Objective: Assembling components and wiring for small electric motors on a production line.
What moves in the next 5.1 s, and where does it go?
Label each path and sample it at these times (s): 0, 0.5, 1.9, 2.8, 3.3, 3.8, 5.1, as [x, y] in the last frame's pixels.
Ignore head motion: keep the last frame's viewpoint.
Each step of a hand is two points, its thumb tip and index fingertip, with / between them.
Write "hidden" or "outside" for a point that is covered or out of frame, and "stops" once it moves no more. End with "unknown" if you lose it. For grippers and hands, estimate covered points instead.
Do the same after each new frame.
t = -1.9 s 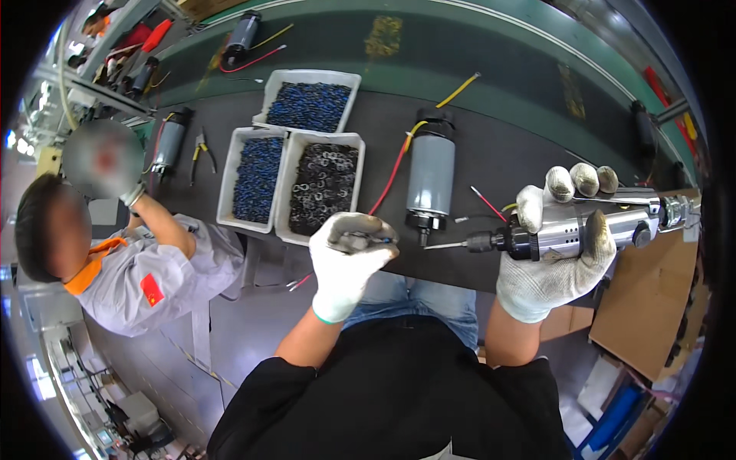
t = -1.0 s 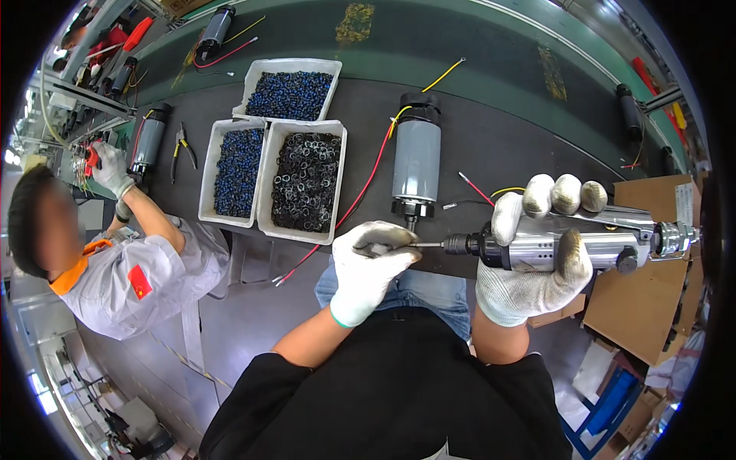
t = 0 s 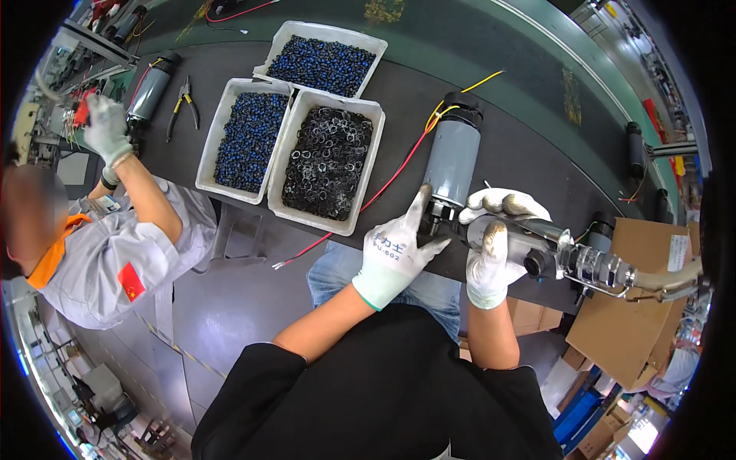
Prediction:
silver pneumatic screwdriver: [526, 246] [579, 283] [580, 279] [598, 344] [592, 344] [573, 326] [533, 274]
left hand: [443, 242]/[422, 184] [432, 234]/[405, 184] [326, 68]/[322, 61] [453, 272]/[451, 241] [452, 273]/[445, 246] [448, 268]/[446, 239] [436, 252]/[414, 193]
right hand: [487, 227]/[509, 196] [569, 277]/[596, 235] [582, 260]/[594, 235] [609, 361]/[629, 321] [601, 361]/[624, 316] [576, 340]/[601, 299] [513, 264]/[532, 237]

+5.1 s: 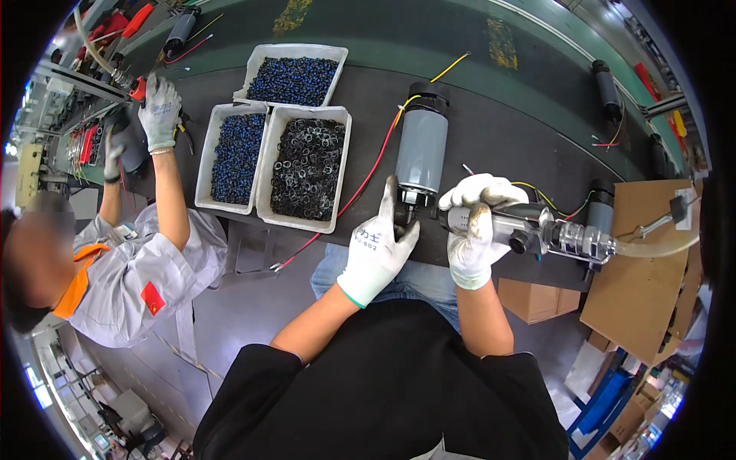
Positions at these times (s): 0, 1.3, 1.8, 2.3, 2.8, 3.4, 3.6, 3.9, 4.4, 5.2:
silver pneumatic screwdriver: [504, 227] [546, 247] [549, 241] [533, 207] [507, 187] [508, 170] [517, 148] [504, 156] stops
left hand: [417, 227]/[386, 176] [312, 196]/[312, 186] [316, 188]/[312, 189] [302, 169]/[295, 167] [293, 180]/[287, 176] [288, 194]/[270, 182] [311, 195]/[306, 176] [383, 204]/[377, 194] [401, 220]/[395, 202] [386, 221]/[390, 215]
right hand: [473, 216]/[490, 189] [529, 228]/[541, 199] [538, 223]/[549, 193] [498, 188]/[518, 170] [470, 178]/[486, 156] [471, 181]/[490, 153] [481, 198]/[508, 178] [397, 225]/[404, 206] [487, 255]/[491, 237] [500, 261]/[507, 252]

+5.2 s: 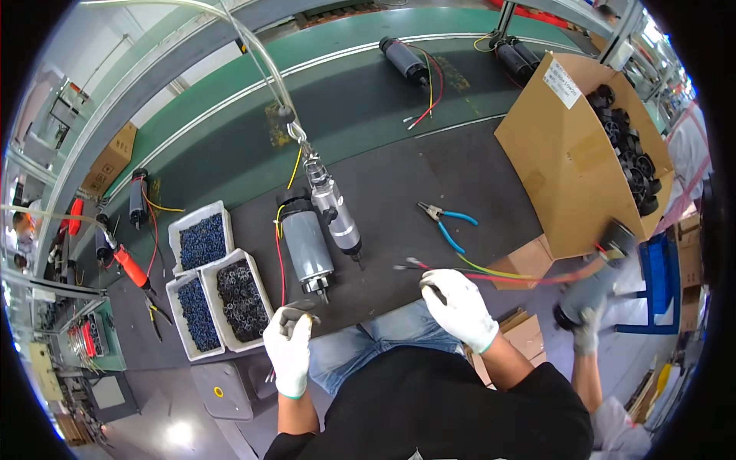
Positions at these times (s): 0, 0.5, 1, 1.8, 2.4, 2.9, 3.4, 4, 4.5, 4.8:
grey electric motor with red and yellow wires: [306, 242] [306, 242] [306, 242] [306, 242] [306, 242] [306, 242] [306, 242] [306, 242] [307, 238] [298, 256]
blue-handled circlip pliers: [444, 220] [447, 212] [402, 300] [401, 303] [401, 307] [402, 310] [404, 306] [401, 297] [408, 277] [398, 285]
left hand: [306, 315]/[308, 309] [338, 308]/[338, 309] [356, 309]/[354, 315] [361, 309]/[357, 317] [358, 313]/[354, 322] [361, 314]/[357, 321] [362, 313]/[363, 317] [360, 305]/[366, 306] [322, 236]/[268, 217] [303, 232]/[286, 209]
right hand: [431, 282]/[432, 271] [452, 223]/[455, 212] [413, 312]/[413, 301] [409, 315]/[413, 303] [410, 319]/[412, 308] [412, 322]/[412, 312] [410, 322]/[412, 307] [413, 308]/[412, 294] [411, 290]/[414, 277] [398, 301]/[403, 290]

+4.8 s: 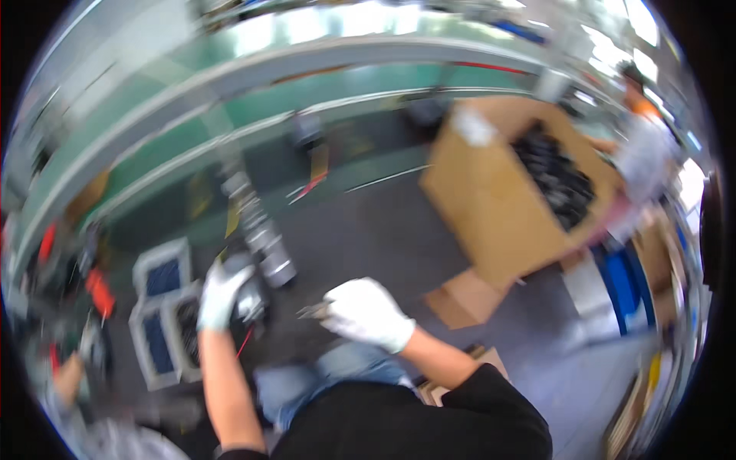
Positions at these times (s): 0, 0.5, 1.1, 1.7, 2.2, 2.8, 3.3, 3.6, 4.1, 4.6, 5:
grey electric motor with red and yellow wires: [245, 293] [219, 309] [264, 317] [268, 315] [269, 315] [269, 317] [262, 315] [258, 316] [259, 316] [254, 319] [251, 319]
blue-handled circlip pliers: [324, 310] [289, 297] [302, 288] [303, 292] [304, 290] [306, 292] [304, 296] [304, 290] [313, 279] [305, 286] [302, 287]
left hand: [248, 272]/[234, 253] [239, 308]/[205, 289] [289, 325]/[231, 295] [291, 323]/[235, 294] [293, 323]/[237, 295] [294, 323]/[237, 296] [294, 322]/[232, 295] [292, 325]/[232, 296] [293, 323]/[234, 296] [288, 322]/[228, 298] [286, 324]/[228, 299]
right hand: [326, 325]/[330, 315] [300, 313]/[311, 298] [312, 305]/[309, 285] [306, 295]/[306, 287] [308, 292]/[308, 286] [318, 292]/[314, 285] [310, 300]/[309, 296] [315, 302]/[306, 288] [316, 298]/[306, 278] [308, 304]/[297, 283] [306, 305]/[293, 285]

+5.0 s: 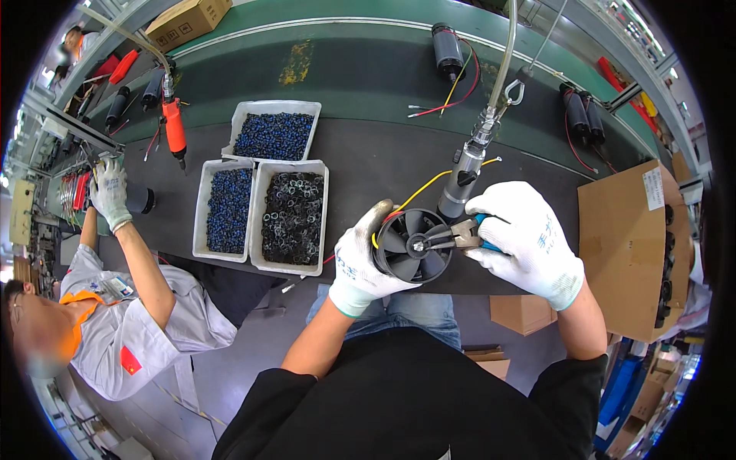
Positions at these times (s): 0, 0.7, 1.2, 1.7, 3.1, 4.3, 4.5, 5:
silver pneumatic screwdriver: [463, 178] [463, 178] [463, 178] [463, 178] [535, 194] [540, 216] [532, 215] [539, 223]
grey electric motor with red and yellow wires: [413, 245] [419, 249] [420, 257] [405, 236] [258, 46] stops
grey electric motor with red and yellow wires: [446, 51] [446, 51] [446, 51] [446, 51] [446, 91] [432, 213] stops
blue-handled circlip pliers: [474, 233] [477, 236] [478, 244] [508, 248] [554, 237] stops
left hand: [421, 258]/[378, 201] [424, 261]/[385, 203] [428, 266]/[391, 210] [423, 249]/[377, 196] [448, 112]/[411, 63] [244, 200]/[237, 193] [284, 148]/[277, 139] [295, 146]/[286, 138]
right hand: [477, 258]/[487, 234] [488, 256]/[492, 237] [499, 257]/[507, 247] [511, 269]/[526, 260] [489, 207]/[505, 177] [506, 217]/[529, 181] [503, 214]/[522, 180] [501, 227]/[521, 188]

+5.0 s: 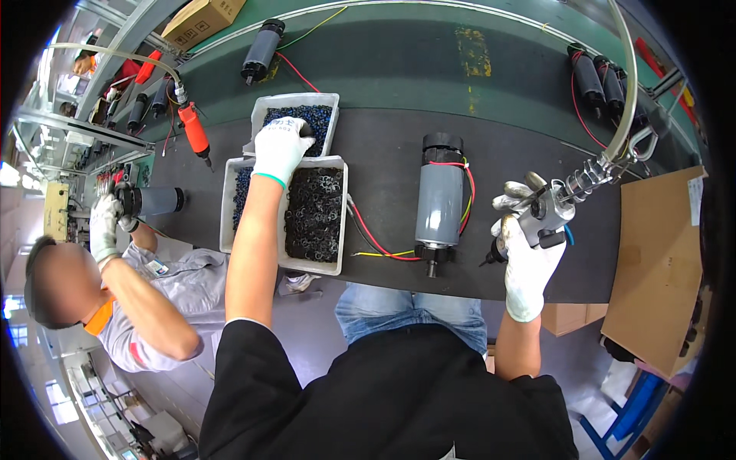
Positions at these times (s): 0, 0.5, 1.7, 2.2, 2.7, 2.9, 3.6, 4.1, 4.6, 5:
silver pneumatic screwdriver: [538, 220] [538, 219] [577, 258] [587, 303] [571, 291] [571, 293] [512, 303] [477, 293] [468, 297] [464, 311]
left hand: [310, 140]/[302, 133] [312, 138]/[305, 131] [384, 233]/[375, 210] [427, 299]/[424, 288] [423, 301]/[420, 288] [420, 305]/[423, 289] [430, 287]/[412, 231] [440, 283]/[413, 224] stops
right hand: [505, 220]/[529, 177] [505, 216]/[526, 174] [586, 234]/[591, 158] [623, 289]/[636, 185] [602, 278]/[611, 178] [599, 276]/[609, 179] [484, 285]/[528, 217] [453, 271]/[490, 229] [450, 275]/[484, 238] [454, 286]/[492, 242]

